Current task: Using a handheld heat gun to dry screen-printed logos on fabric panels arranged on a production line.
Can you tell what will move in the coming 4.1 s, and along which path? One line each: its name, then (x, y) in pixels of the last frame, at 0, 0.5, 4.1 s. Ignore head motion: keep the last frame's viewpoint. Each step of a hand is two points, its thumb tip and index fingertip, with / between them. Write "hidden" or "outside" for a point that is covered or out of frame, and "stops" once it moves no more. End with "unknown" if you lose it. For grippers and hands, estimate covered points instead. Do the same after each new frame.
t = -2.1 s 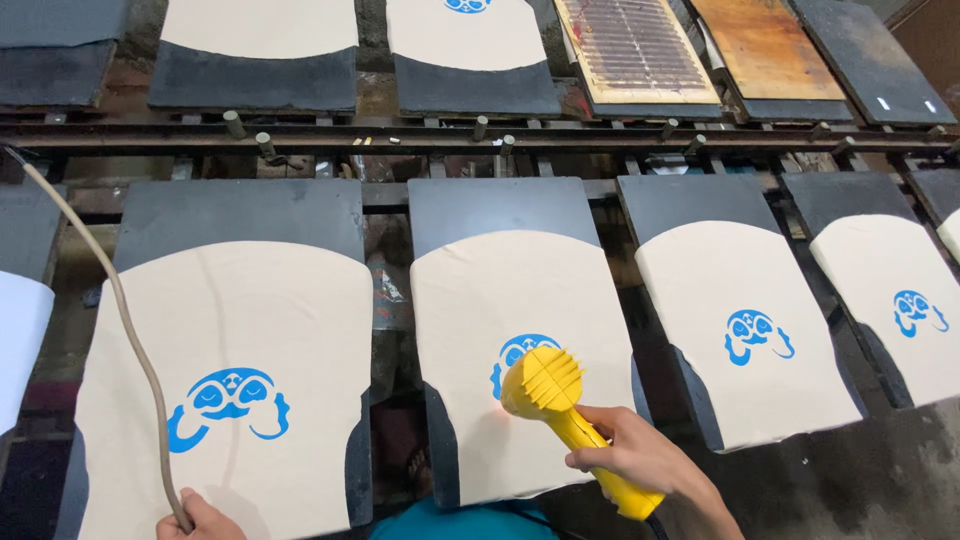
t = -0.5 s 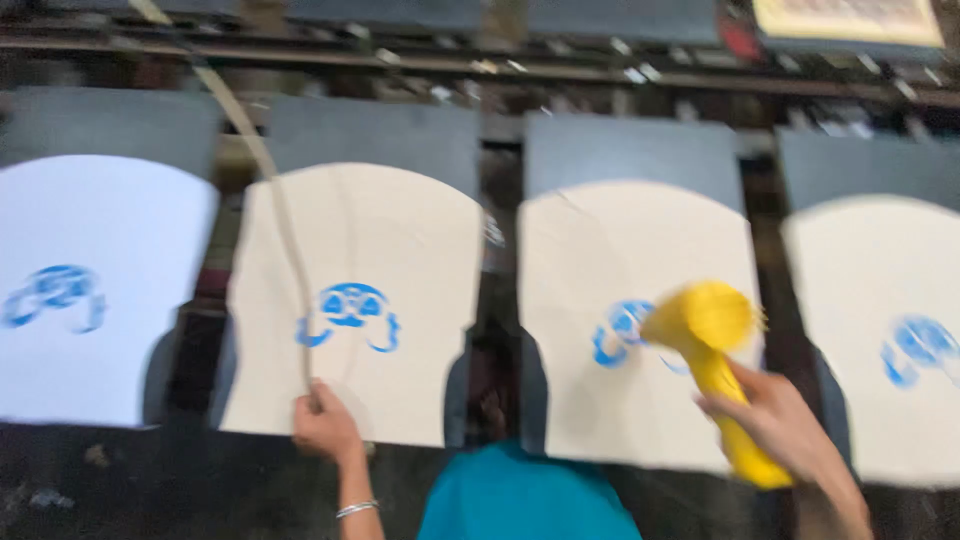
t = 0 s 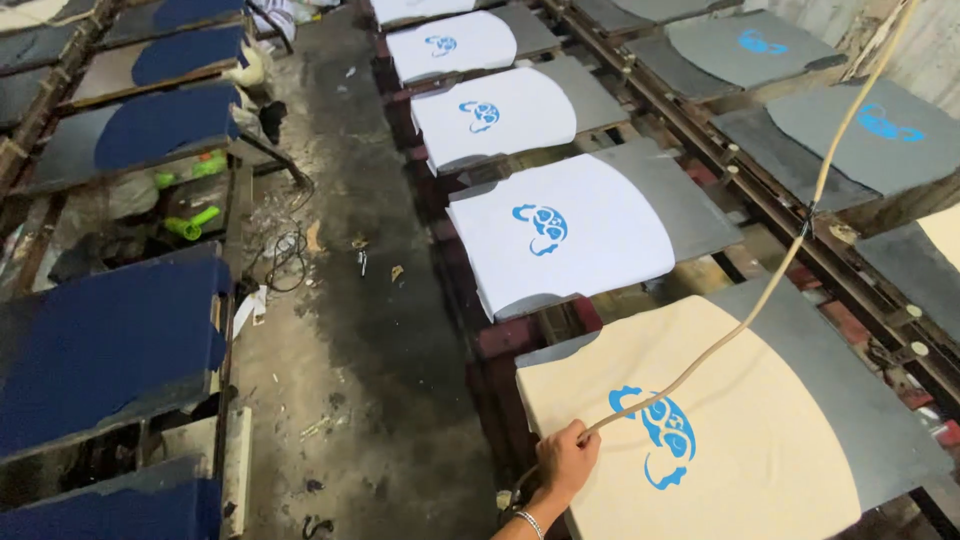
beige power cord: (735, 333) (714, 347) (496, 343)
left hand: (587, 437)/(576, 452) (565, 440)/(562, 452) (439, 398)/(433, 377)

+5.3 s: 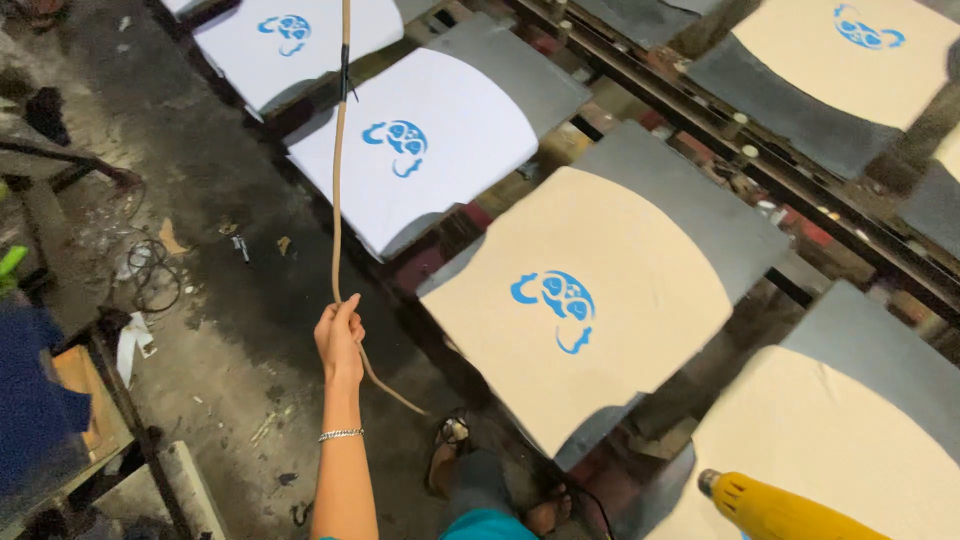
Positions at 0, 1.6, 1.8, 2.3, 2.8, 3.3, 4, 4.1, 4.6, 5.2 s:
yellow heat gun: hidden (577, 303) (583, 289) (568, 294) (567, 283) (557, 268) (565, 271) (586, 277) (579, 299) (603, 317)
beige power cord: (338, 240) (245, 293) (164, 169) (333, 108) (342, 112) stops
left hand: (356, 300)/(353, 312) (122, 209)/(151, 239) (168, 185)/(184, 217) (304, 170)/(303, 194) (319, 167)/(319, 187) stops

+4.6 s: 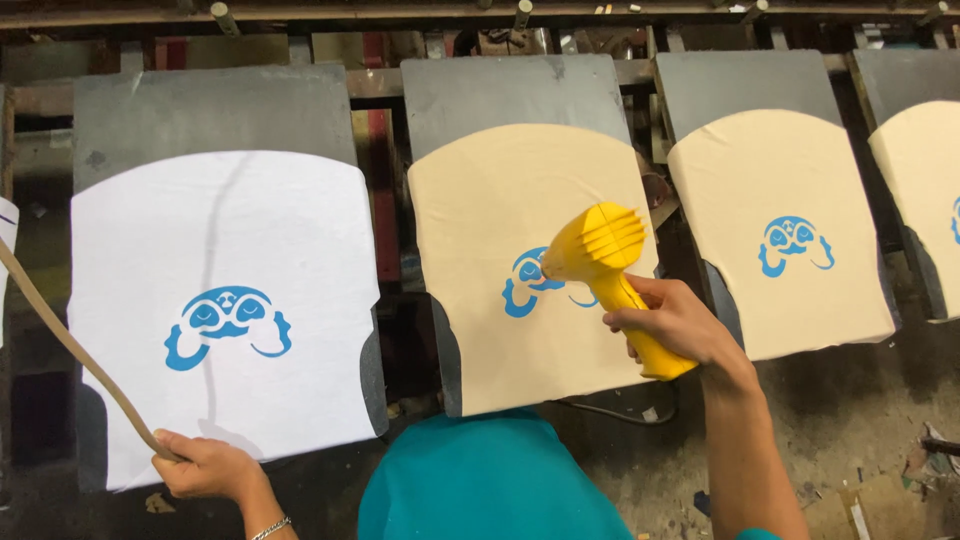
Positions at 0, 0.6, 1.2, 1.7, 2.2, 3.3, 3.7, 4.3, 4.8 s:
yellow heat gun: (605, 270) (633, 262) (651, 276) (673, 319) (634, 307) (573, 321) (560, 295) (558, 314) (582, 331)
beige power cord: (82, 357) (85, 360) (92, 378) (108, 398) (112, 410) (101, 376) (97, 366) (100, 364) (105, 383)
left hand: (158, 437)/(191, 448) (153, 437)/(188, 453) (148, 440)/(182, 455) (145, 438)/(172, 451) (145, 441)/(179, 455) (160, 443)/(191, 453) stops
right hand: (608, 321)/(604, 315) (628, 309)/(626, 304) (640, 322)/(637, 314) (670, 369)/(665, 363) (631, 358)/(626, 347) (576, 371)/(589, 364) (562, 348)/(563, 335) (565, 365)/(568, 355) (593, 385)/(597, 376)

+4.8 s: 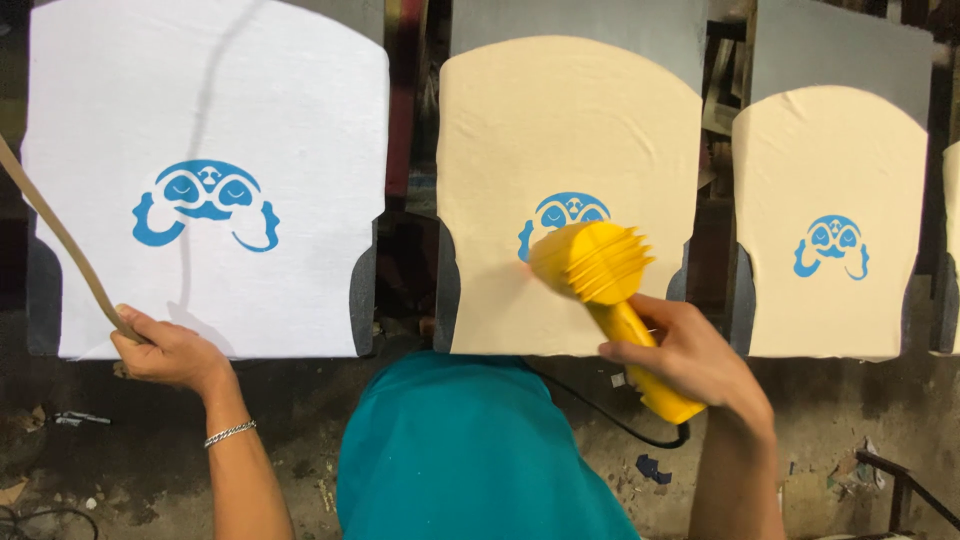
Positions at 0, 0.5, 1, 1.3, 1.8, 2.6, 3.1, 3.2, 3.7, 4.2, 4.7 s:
yellow heat gun: (603, 293) (647, 263) (688, 243) (650, 237) (580, 242) (161, 240) (80, 219) (88, 234) (118, 192) (98, 241) (109, 254)
beige power cord: (63, 240) (64, 245) (82, 287) (87, 295) outside outside outside outside outside outside outside
left hand: (121, 315)/(155, 331) (118, 316)/(151, 330) (115, 320)/(148, 333) (114, 318)/(144, 331) (79, 337)/(122, 361) outside outside outside outside outside outside
right hand: (602, 351)/(607, 342) (637, 322)/(641, 311) (671, 300)/(668, 290) (638, 294)/(633, 278) (582, 312)/(570, 291) (155, 316)/(177, 302) (59, 292)/(99, 282) (62, 309)/(102, 295) (108, 268)/(139, 266) (76, 317)/(108, 308) (85, 327)/(113, 319)

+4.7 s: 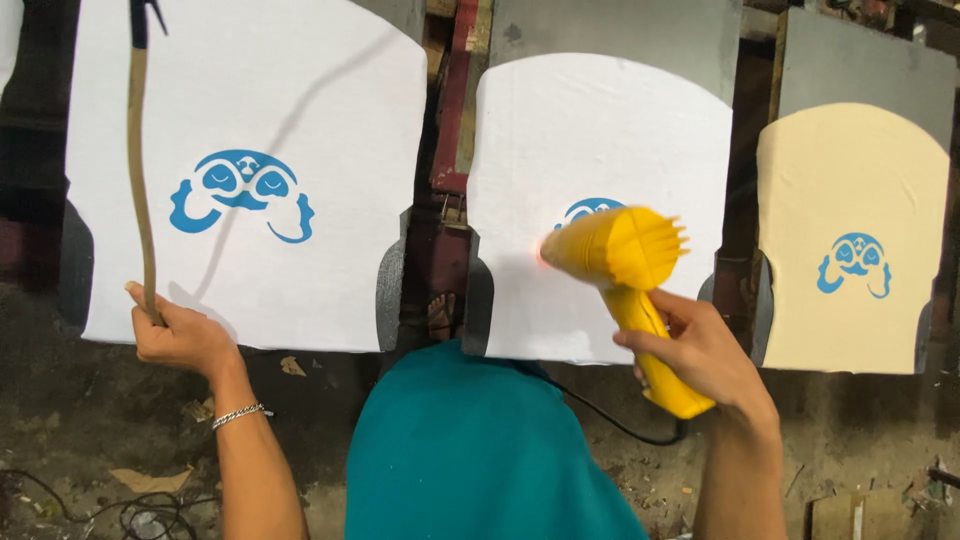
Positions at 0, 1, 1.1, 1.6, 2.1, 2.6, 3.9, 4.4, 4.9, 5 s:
yellow heat gun: (627, 282) (667, 258) (660, 242) (674, 230) (659, 210) (698, 217) (706, 247) (685, 264) (709, 274) (727, 293)
beige power cord: (139, 187) (124, 183) (123, 184) (128, 182) (122, 170) (112, 169) (107, 177) stops
left hand: (135, 290)/(179, 317) (132, 291)/(176, 309) (131, 293)/(175, 316) (130, 287)/(173, 312) (131, 282)/(172, 299) (127, 286)/(170, 302) (123, 290)/(166, 306) (130, 291)/(147, 285) (120, 292)/(163, 303) (124, 289)/(144, 290)
right hand: (615, 340)/(623, 334) (654, 315)/(653, 306) (644, 297)/(644, 291) (652, 281)/(650, 270) (640, 265)/(633, 251) (672, 266)/(672, 259) (693, 299)/(685, 291) (666, 317)/(670, 315) (685, 324)/(683, 314) (708, 346)/(702, 337)

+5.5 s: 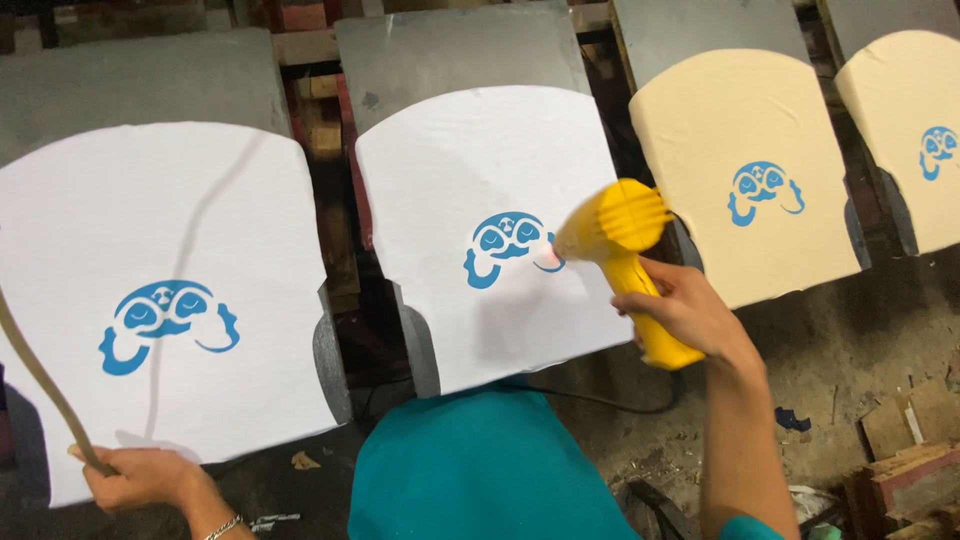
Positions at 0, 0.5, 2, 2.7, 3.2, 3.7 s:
yellow heat gun: (621, 252) (619, 262) (558, 212) (304, 308) (114, 352) (50, 374)
beige power cord: (39, 375) (48, 376) (17, 393) outside outside outside
left hand: (84, 447)/(75, 439) (88, 441)/(83, 432) (80, 516)/(118, 509) outside outside outside
right hand: (615, 303)/(619, 301) (616, 313)/(611, 306) (572, 265)/(576, 267) (324, 370)/(332, 360) (114, 426)/(139, 405) (34, 461)/(67, 444)

